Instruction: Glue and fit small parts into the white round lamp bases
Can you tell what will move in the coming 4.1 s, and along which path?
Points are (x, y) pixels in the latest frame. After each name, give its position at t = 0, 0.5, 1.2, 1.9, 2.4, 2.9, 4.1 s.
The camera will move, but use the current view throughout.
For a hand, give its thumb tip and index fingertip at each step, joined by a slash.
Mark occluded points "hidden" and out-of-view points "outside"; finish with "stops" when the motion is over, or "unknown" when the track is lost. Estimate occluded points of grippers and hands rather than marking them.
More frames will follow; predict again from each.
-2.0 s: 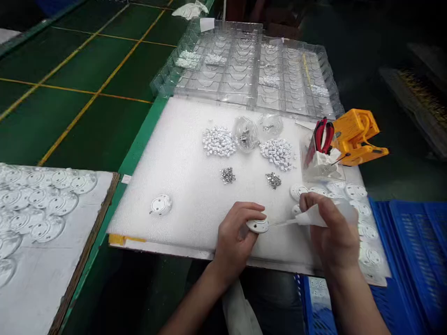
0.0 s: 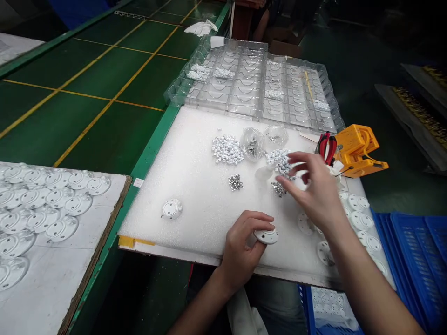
white round lamp base: (266, 236) (269, 246) (257, 230) stops
thin metal rod: (343, 172) (343, 172) (343, 172) (343, 172) (347, 176) hidden (301, 205)
left hand: (269, 232)/(276, 233) (272, 243)/(279, 244) (266, 231)/(270, 224) (272, 229)/(275, 217) (270, 226)/(275, 214) stops
right hand: (278, 176)/(283, 162) (239, 187)/(239, 195) (275, 212)/(273, 217) (352, 172)/(362, 170) (355, 170)/(360, 181) unknown

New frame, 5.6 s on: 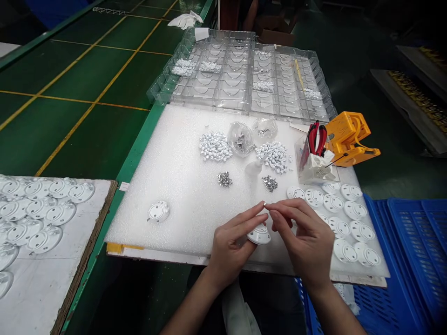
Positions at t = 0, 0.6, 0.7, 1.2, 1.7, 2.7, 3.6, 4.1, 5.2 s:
white round lamp base: (258, 234) (261, 237) (258, 235) (255, 233) (256, 233) (258, 238) (252, 230) (236, 229) (250, 232)
tiny metal part: (265, 205) (284, 214) (282, 227) (268, 235) (266, 233) (266, 234) hidden hidden hidden
left hand: (261, 234)/(271, 214) (253, 234)/(275, 224) (254, 231)/(272, 224) (259, 229)/(261, 231) (260, 228)/(263, 232) (262, 230)/(270, 235) (256, 227)/(258, 226) (238, 227)/(234, 226) (256, 232)/(256, 229)
right hand: (271, 211)/(263, 208) (277, 214)/(282, 221) (276, 224)/(282, 231) (268, 235)/(271, 242) (270, 233)/(270, 240) (268, 234)/(270, 241) (280, 227)/(278, 224) (243, 189)/(242, 192) (267, 219)/(268, 214)

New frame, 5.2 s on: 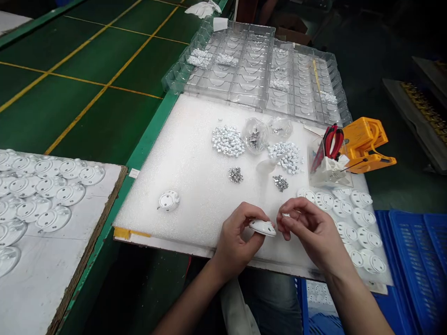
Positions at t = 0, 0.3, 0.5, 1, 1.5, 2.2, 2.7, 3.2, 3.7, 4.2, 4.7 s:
white round lamp base: (263, 228) (265, 227) (265, 227) (265, 226) (271, 229) (282, 236) (280, 238) (274, 234) (279, 229) (275, 223) (275, 223)
translucent glue bottle: (265, 172) (265, 172) (265, 172) (265, 172) (265, 172) (265, 172) (265, 172) (266, 168) (345, 195) (350, 222) (337, 220)
small white plastic cap: (286, 215) (292, 222) (282, 231) (274, 225) hidden hidden hidden hidden hidden hidden hidden
left hand: (268, 228)/(269, 225) (269, 228)/(275, 224) (270, 228)/(274, 220) (271, 226)/(275, 220) (280, 234)/(282, 223) (279, 234)/(285, 232) (287, 259)/(285, 236) (284, 259)/(274, 230) (271, 223)/(266, 219) (267, 215)/(265, 214) (268, 215)/(265, 214)
right hand: (280, 217)/(280, 212) (289, 222)/(285, 217) (279, 231)/(282, 228) (274, 225)/(274, 223) (281, 227)/(282, 228) (285, 227)/(290, 237) (281, 227)/(287, 236) (271, 171)/(277, 169) (368, 194)/(342, 203) (341, 202)/(341, 231) (327, 202)/(328, 230)

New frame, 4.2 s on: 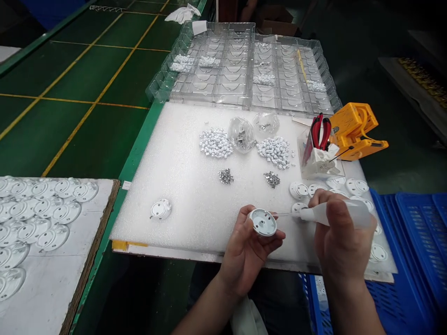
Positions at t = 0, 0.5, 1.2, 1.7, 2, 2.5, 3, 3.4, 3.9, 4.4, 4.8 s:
translucent glue bottle: (335, 214) (324, 213) (319, 212) (318, 213) (317, 213) (302, 171) (251, 171) stops
thin metal rod: (337, 156) (337, 156) (337, 156) (337, 156) (337, 156) (337, 156) (337, 156) (337, 156) (343, 161) (311, 205) (287, 205)
right hand: (322, 196)/(329, 224) (311, 196)/(318, 224) (305, 194)/(303, 216) (304, 196)/(304, 219) (302, 196)/(304, 219) (309, 166)/(290, 182) (248, 174)/(245, 168) (353, 150)/(368, 138) (347, 153)/(351, 163) (347, 188)/(341, 204) (312, 188)/(310, 200)

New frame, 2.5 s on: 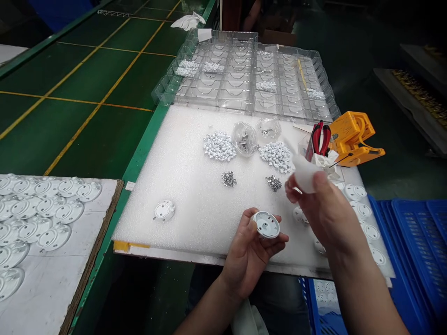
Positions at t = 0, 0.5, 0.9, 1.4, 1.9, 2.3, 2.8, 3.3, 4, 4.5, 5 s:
translucent glue bottle: (306, 175) (254, 174) stops
thin metal rod: (338, 162) (338, 162) (338, 162) (345, 167) (314, 208) (291, 208) (289, 210) (402, 176) hidden hidden hidden
right hand: (313, 171)/(294, 186) (251, 177)/(249, 171) (354, 157)/(369, 146) (348, 159)/(351, 169) (349, 193)/(343, 208) (315, 192)/(313, 204) (312, 194)/(311, 205) (437, 175)/(395, 159) (294, 180)/(290, 178) (284, 171)/(283, 169) (286, 197)/(286, 197)

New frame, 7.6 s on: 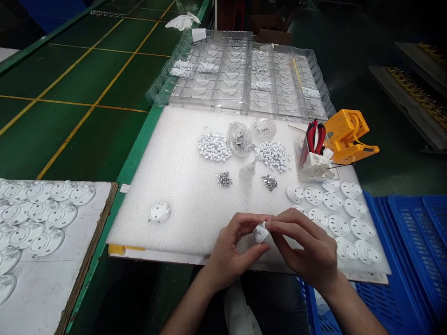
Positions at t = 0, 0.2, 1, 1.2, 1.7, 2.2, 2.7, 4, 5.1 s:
white round lamp base: (262, 233) (262, 233) (265, 236) (264, 236) (261, 234) (259, 240) (258, 224) (262, 226) (261, 226)
translucent glue bottle: (247, 174) (247, 174) (247, 174) (247, 174) (247, 174) (339, 208) (327, 206) (311, 210) (311, 210)
left hand: (269, 245)/(267, 223) (270, 245)/(266, 222) (272, 254)/(273, 229) (271, 253)/(270, 229) (271, 251)/(264, 227) (249, 235)/(253, 228) (249, 215)/(252, 219) (254, 218)/(256, 220) (253, 217)/(256, 220)
right hand: (277, 225)/(261, 228) (277, 226)/(261, 230) (275, 227)/(275, 236) (272, 226)/(272, 235) (253, 181)/(255, 174) (330, 221)/(321, 207) (332, 178)/(331, 210) (303, 191)/(304, 218) (301, 192)/(310, 223)

